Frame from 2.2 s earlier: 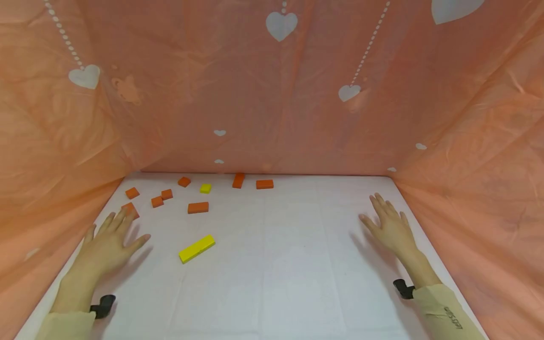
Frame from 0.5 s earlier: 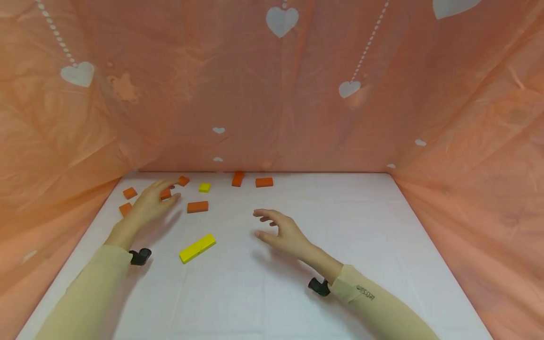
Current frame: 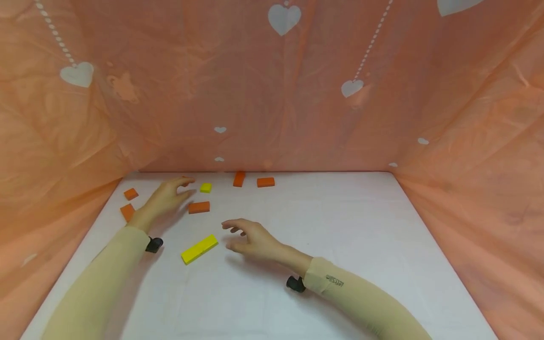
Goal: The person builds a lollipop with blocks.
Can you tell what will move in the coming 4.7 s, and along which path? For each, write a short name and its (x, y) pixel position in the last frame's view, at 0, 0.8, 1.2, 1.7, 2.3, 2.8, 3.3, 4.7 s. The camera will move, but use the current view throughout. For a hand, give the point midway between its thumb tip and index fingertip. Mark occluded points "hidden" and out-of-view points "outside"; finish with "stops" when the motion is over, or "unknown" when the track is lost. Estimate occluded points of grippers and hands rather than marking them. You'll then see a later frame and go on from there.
long yellow block: (200, 249) (201, 249) (201, 249) (201, 249) (231, 237) (272, 234) (293, 233) (295, 242)
small yellow square block: (206, 188) (207, 188) (207, 188) (207, 188) (211, 185) (220, 188) (219, 191) (254, 200)
left hand: (191, 187) (202, 187) (203, 188) (204, 188) (208, 186) (215, 189) (214, 191) (252, 202)
right hand: (221, 236) (207, 244) (206, 245) (207, 244) (236, 231) (275, 226) (295, 225) (291, 236)

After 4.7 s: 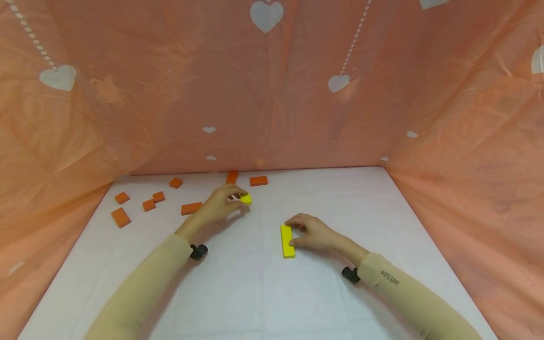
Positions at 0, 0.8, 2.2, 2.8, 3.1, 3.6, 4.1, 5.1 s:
small yellow square block: (246, 199) (278, 218) (283, 221) stops
left hand: (243, 202) (276, 222) (280, 221) (279, 221) (279, 221) (280, 219) (269, 214) (228, 188)

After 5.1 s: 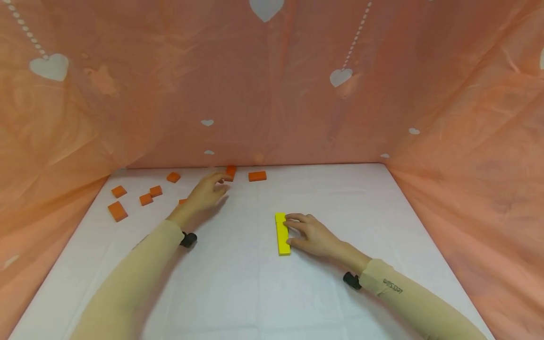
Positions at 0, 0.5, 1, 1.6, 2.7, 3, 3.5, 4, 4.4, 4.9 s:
orange rectangular block: (184, 202) (184, 202) (190, 203) (195, 201) (268, 199) (276, 203) (278, 208) stops
left hand: (226, 183) (190, 194) (180, 204) (185, 203) (258, 202) (267, 205) (270, 210) stops

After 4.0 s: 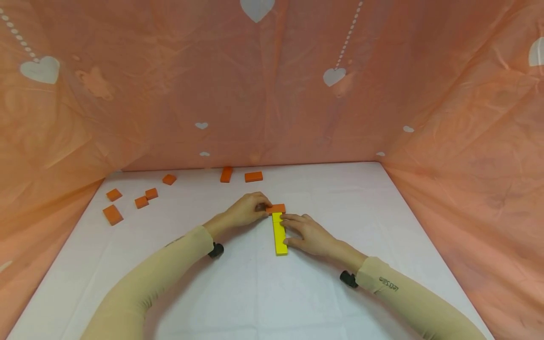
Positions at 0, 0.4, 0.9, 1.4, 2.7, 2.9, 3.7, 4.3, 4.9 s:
left hand: (267, 212) (268, 212) (268, 212) (268, 212) (231, 196) (207, 190) (143, 200) (139, 203) (145, 200)

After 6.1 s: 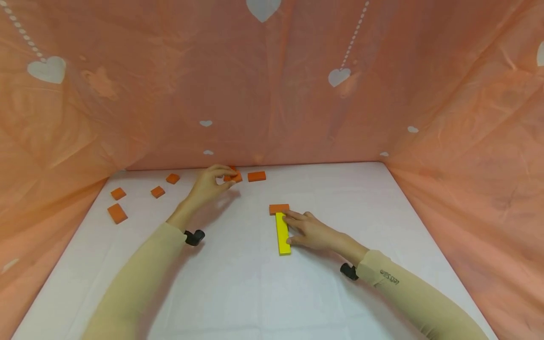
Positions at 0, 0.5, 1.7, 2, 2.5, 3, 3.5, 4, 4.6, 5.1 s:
small orange square block: (236, 178) (261, 188) (271, 200) stops
left hand: (232, 180) (257, 190) (267, 198) (269, 200) (270, 200) (271, 200) (271, 200) (271, 200) (271, 200) (253, 185)

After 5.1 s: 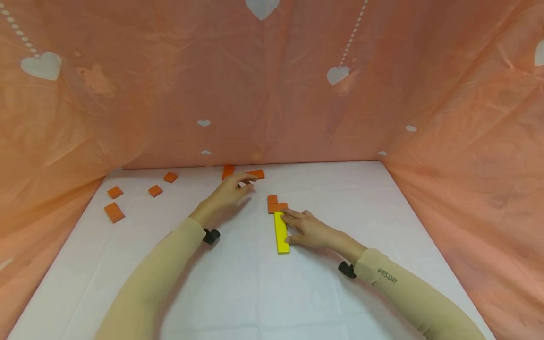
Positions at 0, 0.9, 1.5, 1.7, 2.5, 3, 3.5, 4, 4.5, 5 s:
small orange square block: (155, 191) (155, 191) (156, 190) (156, 190) (181, 182) (219, 174) (254, 175) (276, 185) (283, 194) (283, 198)
left hand: (251, 184) (164, 179) (154, 189) (154, 189) (177, 181) (216, 174) (253, 176) (274, 185) (282, 195) (281, 196)

